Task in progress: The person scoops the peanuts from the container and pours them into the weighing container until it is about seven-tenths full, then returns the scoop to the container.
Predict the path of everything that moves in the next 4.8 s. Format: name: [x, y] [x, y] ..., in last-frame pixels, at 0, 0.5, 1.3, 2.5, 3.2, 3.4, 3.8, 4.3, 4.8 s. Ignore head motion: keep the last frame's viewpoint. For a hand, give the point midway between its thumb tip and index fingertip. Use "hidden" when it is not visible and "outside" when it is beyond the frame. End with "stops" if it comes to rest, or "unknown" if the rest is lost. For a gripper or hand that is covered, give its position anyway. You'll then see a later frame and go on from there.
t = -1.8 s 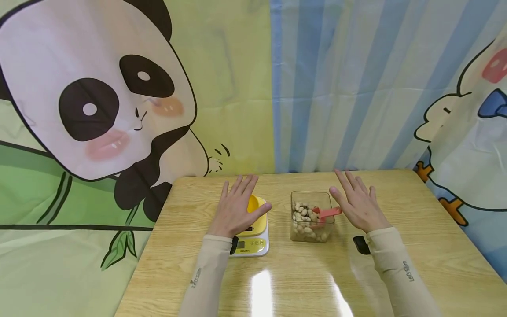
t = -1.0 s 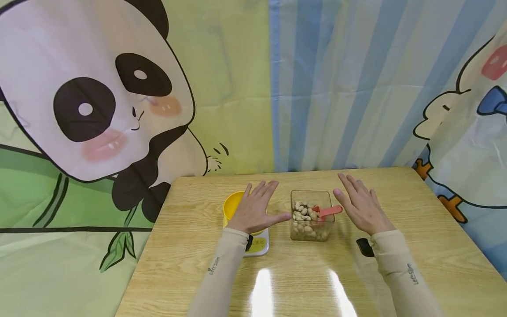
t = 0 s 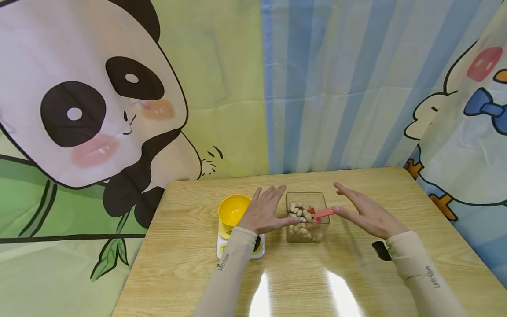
right hand: [335, 196] [329, 206] [321, 216] [322, 215] [330, 214] [330, 213] [335, 213] stops

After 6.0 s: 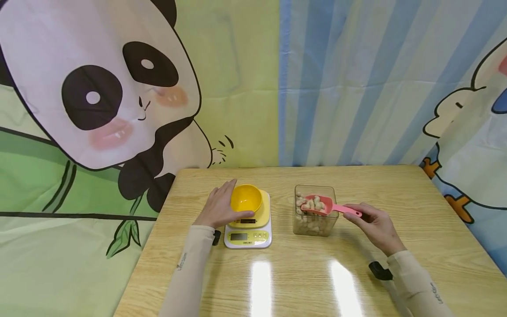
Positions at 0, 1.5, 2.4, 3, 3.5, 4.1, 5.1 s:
pink plastic scoop: [330, 206] [333, 192] [290, 177] [271, 184] [266, 189] [266, 192] [301, 183]
right hand: [346, 212] [349, 198] [305, 181] [284, 184] [276, 189] [272, 193] [316, 185]

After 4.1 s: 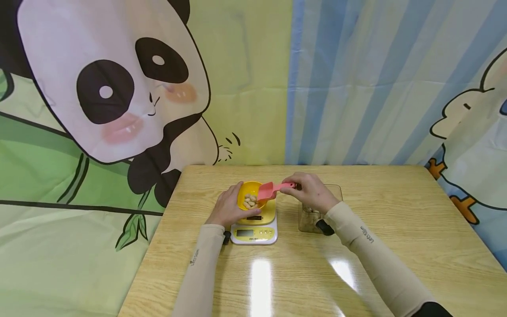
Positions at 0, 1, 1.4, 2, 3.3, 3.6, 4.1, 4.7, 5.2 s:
pink plastic scoop: [274, 189] [309, 181] [331, 185] [348, 190] [338, 193] [336, 194] [330, 196] stops
left hand: [249, 196] [249, 196] [249, 196] [249, 196] [298, 194] [308, 198] stops
right hand: [279, 190] [324, 183] [347, 186] [362, 193] [344, 195] [341, 197] [335, 198] [339, 198] [340, 196]

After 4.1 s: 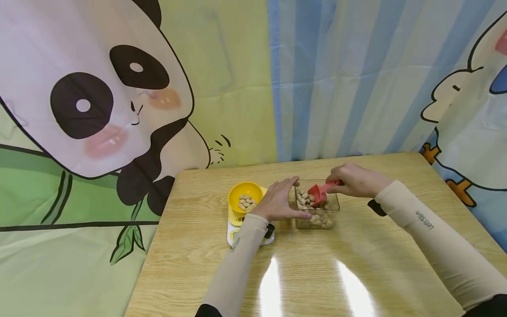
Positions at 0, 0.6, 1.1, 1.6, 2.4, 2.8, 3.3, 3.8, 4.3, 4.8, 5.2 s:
left hand: [305, 196] [304, 196] [304, 196] [304, 195] [302, 194] [301, 193] [300, 193] [290, 191] [259, 188] [242, 196] [243, 198]
right hand: [327, 193] [332, 193] [333, 192] [331, 193] [327, 194] [326, 195] [330, 194] [335, 194] [337, 195] stops

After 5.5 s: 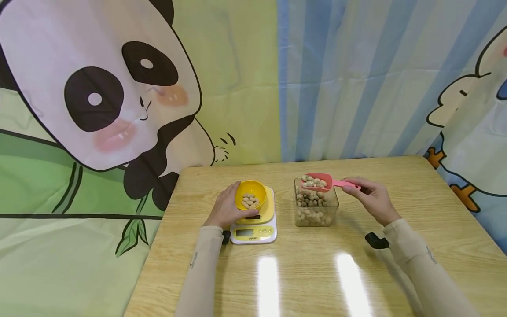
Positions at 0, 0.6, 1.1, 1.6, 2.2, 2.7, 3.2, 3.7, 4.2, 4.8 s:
pink plastic scoop: [330, 182] [307, 172] [284, 176] [272, 185] [269, 189] [269, 188] [273, 184] [283, 181] [298, 179] [320, 178]
right hand: [344, 185] [320, 174] [296, 175] [281, 183] [275, 187] [274, 187] [281, 183] [293, 179] [310, 178] [333, 179]

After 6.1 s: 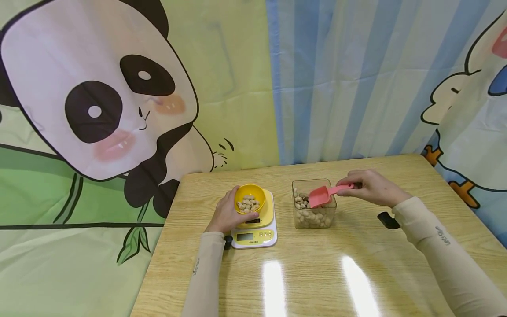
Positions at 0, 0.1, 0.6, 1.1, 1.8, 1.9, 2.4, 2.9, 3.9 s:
left hand: [246, 200] [246, 200] [245, 199] [259, 190] [296, 198] [298, 198] [302, 196] stops

